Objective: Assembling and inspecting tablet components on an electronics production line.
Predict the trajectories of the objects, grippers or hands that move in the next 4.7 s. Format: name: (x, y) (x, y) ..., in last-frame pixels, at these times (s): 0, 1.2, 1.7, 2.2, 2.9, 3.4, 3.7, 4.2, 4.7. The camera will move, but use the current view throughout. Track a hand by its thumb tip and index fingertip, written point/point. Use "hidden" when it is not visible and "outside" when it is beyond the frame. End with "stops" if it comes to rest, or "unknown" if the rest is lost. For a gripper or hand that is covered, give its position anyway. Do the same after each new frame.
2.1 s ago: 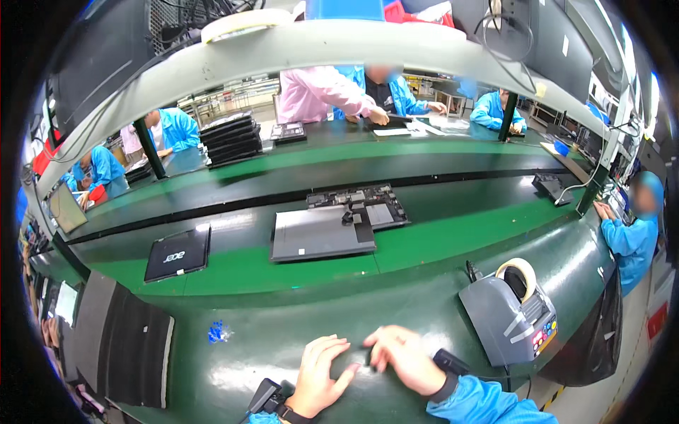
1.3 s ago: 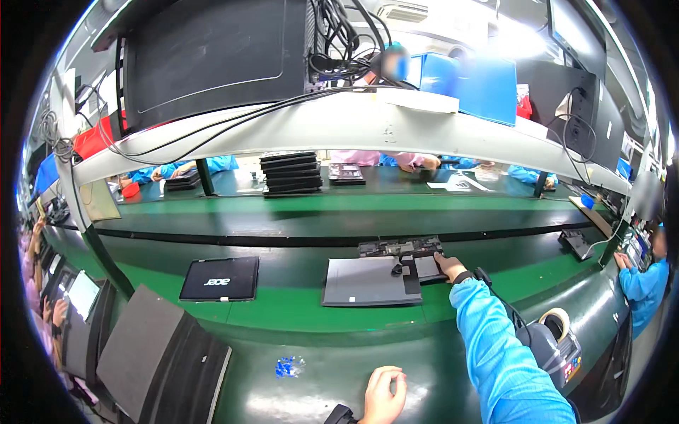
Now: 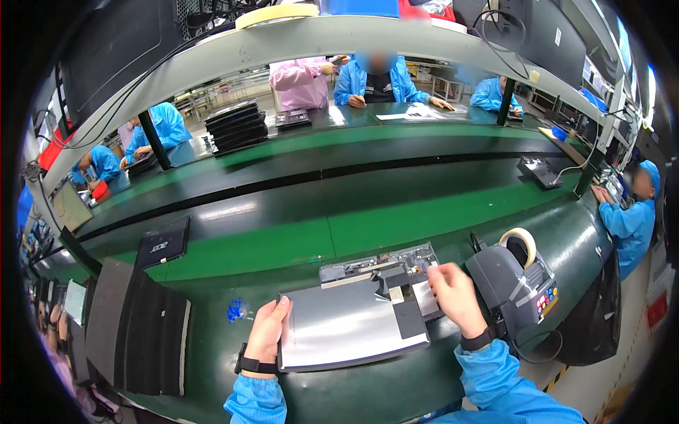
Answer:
tablet display panel with silver back: (352, 321) (363, 330) (363, 329) (366, 330) (360, 328) (354, 329) (311, 284) (391, 285) (383, 289)
left hand: (288, 299)/(296, 305) (331, 299)/(322, 306) (330, 301)/(325, 299) (338, 300)/(331, 299) (244, 307)/(237, 303) (261, 315)/(264, 303) (328, 254)/(344, 257) (401, 256)/(379, 247) (318, 288)/(317, 301)
right hand: (431, 272)/(436, 274) (406, 290)/(401, 289) (406, 289)/(402, 288) (410, 288)/(407, 287) (408, 287)/(404, 288) (409, 288)/(401, 293) (366, 313)/(350, 325) (458, 260)/(445, 262) (440, 266)/(437, 273)

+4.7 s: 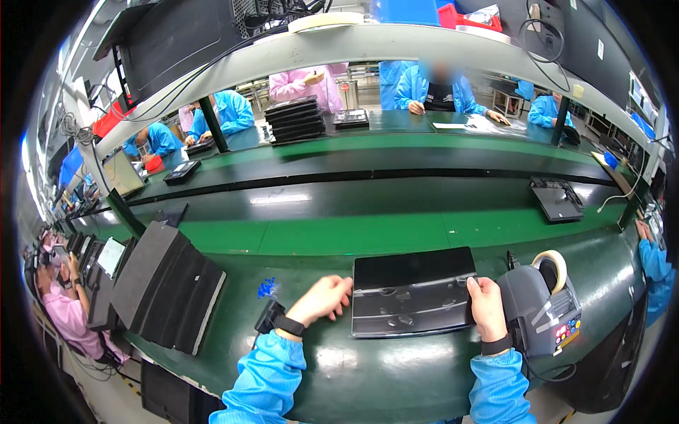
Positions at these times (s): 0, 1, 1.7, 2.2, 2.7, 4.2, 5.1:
tablet display panel with silver back: (413, 293) (426, 281) (424, 283) (423, 283) (421, 283) (398, 289) (416, 273)
small piece of masking tape: hidden hidden hidden hidden hidden (394, 258) (385, 248)
left hand: (350, 280)/(347, 292) (364, 286)/(352, 286) (365, 262)/(365, 258) (365, 261)/(362, 248) (356, 264)/(349, 249) (367, 270)/(361, 255) (352, 259)/(345, 244)
right hand: (471, 279)/(468, 286) (483, 269)/(485, 269) (482, 269)/(484, 271) (484, 268)/(485, 273) (480, 293)/(490, 286) (407, 260)/(416, 248) (406, 326)/(416, 308)

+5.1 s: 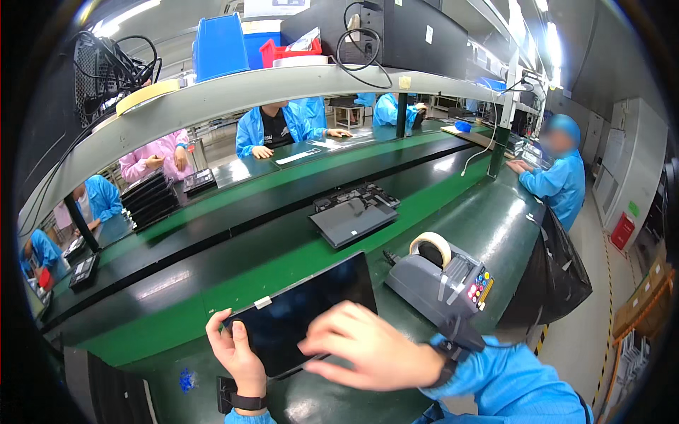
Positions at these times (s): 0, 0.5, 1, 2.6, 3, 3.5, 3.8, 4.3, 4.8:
tablet display panel with silver back: (302, 313) (331, 291) (336, 294) (341, 296) (340, 297) (338, 297) (341, 310) (353, 354) (350, 356)
small piece of masking tape: (262, 302) (236, 295) (256, 303) (263, 305) (263, 305) (263, 305) (265, 336) (309, 410) (312, 410)
left hand: (238, 325)/(226, 313) (224, 320)/(217, 309) (247, 327)/(236, 319) (251, 328)/(245, 322) (253, 329)/(244, 322) (254, 328)/(246, 321) (217, 320)/(227, 312) (292, 338)/(299, 326) (296, 339)/(304, 332)
right hand: (314, 365)/(312, 346) (334, 332)/(333, 316) (352, 313)/(351, 331) (353, 312)/(348, 310) (353, 313)/(348, 312) (351, 313)/(348, 309) (358, 316)/(349, 308) (486, 306)/(482, 312) (485, 298)/(484, 297)

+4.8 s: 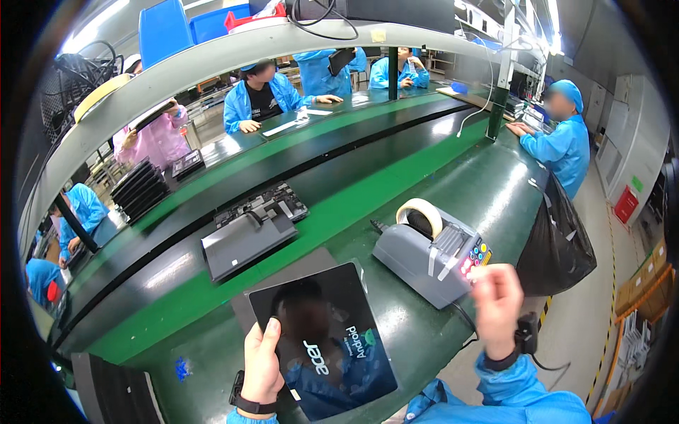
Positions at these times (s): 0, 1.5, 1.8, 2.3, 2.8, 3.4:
tablet display panel with silver back: (324, 341) (304, 337) (297, 340) (226, 253) (267, 224) (252, 236)
tablet display panel with silver back: (248, 243) (248, 243) (248, 243) (248, 243) (248, 243) (142, 294)
tablet chassis with circuit boards: (265, 211) (265, 211) (265, 211) (265, 211) (265, 211) (172, 260)
small piece of masking tape: (295, 394) (287, 393) (281, 392) (247, 214) hidden hidden
small piece of masking tape: (470, 275) (328, 272) (316, 277) (305, 221) (298, 230) (290, 240)
left hand: (275, 320)/(285, 312) (266, 318)/(276, 308) (256, 317)/(268, 308) (176, 315)/(185, 301) outside (121, 368)/(109, 338)
right hand: (478, 276)/(477, 274) (345, 271)/(348, 266) (339, 274)/(334, 294) (317, 229)/(308, 236) (336, 208)/(335, 203) (230, 228)/(250, 232)

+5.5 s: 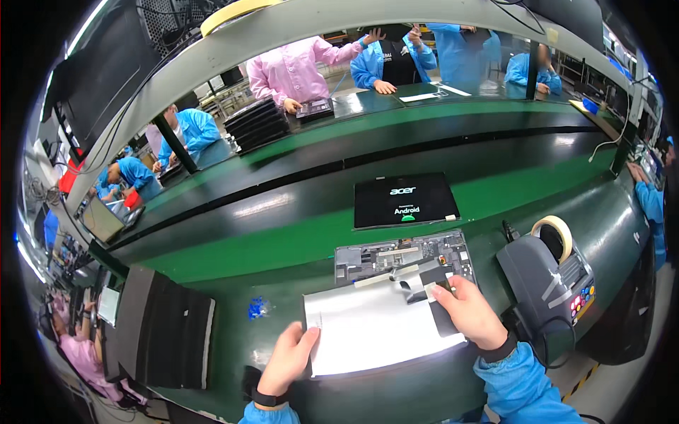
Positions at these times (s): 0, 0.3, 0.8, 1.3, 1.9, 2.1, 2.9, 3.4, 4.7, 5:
tablet display panel with silver back: (382, 320) (382, 319) (373, 322) (371, 322) (374, 323) (376, 322) (383, 318) (384, 317) (406, 254) (404, 268)
left hand: (312, 328)/(320, 328) (342, 284)/(343, 279) (350, 283)/(347, 287) (349, 282)/(344, 289) (356, 287)/(346, 286) (355, 289)/(348, 284) (254, 299)/(250, 300) (262, 308)/(253, 305) (406, 216)/(397, 236) (405, 222)/(393, 226)
right hand: (434, 289)/(433, 293) (442, 289)/(438, 290) (442, 289)/(439, 290) (441, 289)/(437, 290) (440, 289)/(436, 291) (441, 288)/(438, 290) (443, 288)/(440, 288) (445, 287)/(442, 287) (518, 262)/(493, 259) (467, 261)/(465, 266)

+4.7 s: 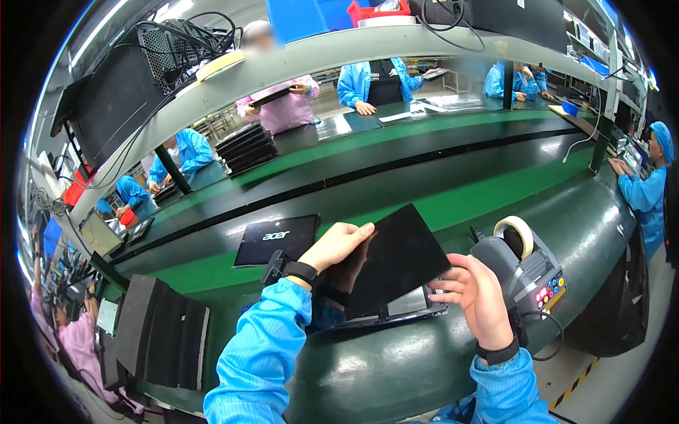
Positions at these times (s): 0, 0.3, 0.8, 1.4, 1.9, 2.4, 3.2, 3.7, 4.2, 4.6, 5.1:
tablet display panel with silver back: (382, 265) (380, 279) (374, 283) (382, 286) (376, 281) (369, 273) (373, 276) (365, 274) (367, 271) (371, 280) (349, 287)
small piece of masking tape: hidden hidden hidden hidden hidden hidden hidden (544, 310) (536, 313) (558, 248) hidden
left hand: (371, 227)/(366, 246) (371, 233)/(362, 237) (314, 284)/(317, 300) (327, 287)/(320, 301) (308, 286)/(299, 301) (310, 283)/(303, 264) (309, 266)/(294, 251) (282, 267)/(278, 255) (282, 262)/(276, 252) (306, 268)/(295, 257) (311, 267)/(302, 255)
right hand: (470, 259)/(449, 259) (428, 263)/(429, 268) (430, 264)/(429, 271) (432, 267)/(445, 260) (423, 257)/(429, 256) (431, 257)/(436, 247) (440, 259)/(445, 264) (466, 317)/(478, 306) (549, 307)/(539, 313) (554, 257)/(559, 257) (330, 266)/(333, 249)

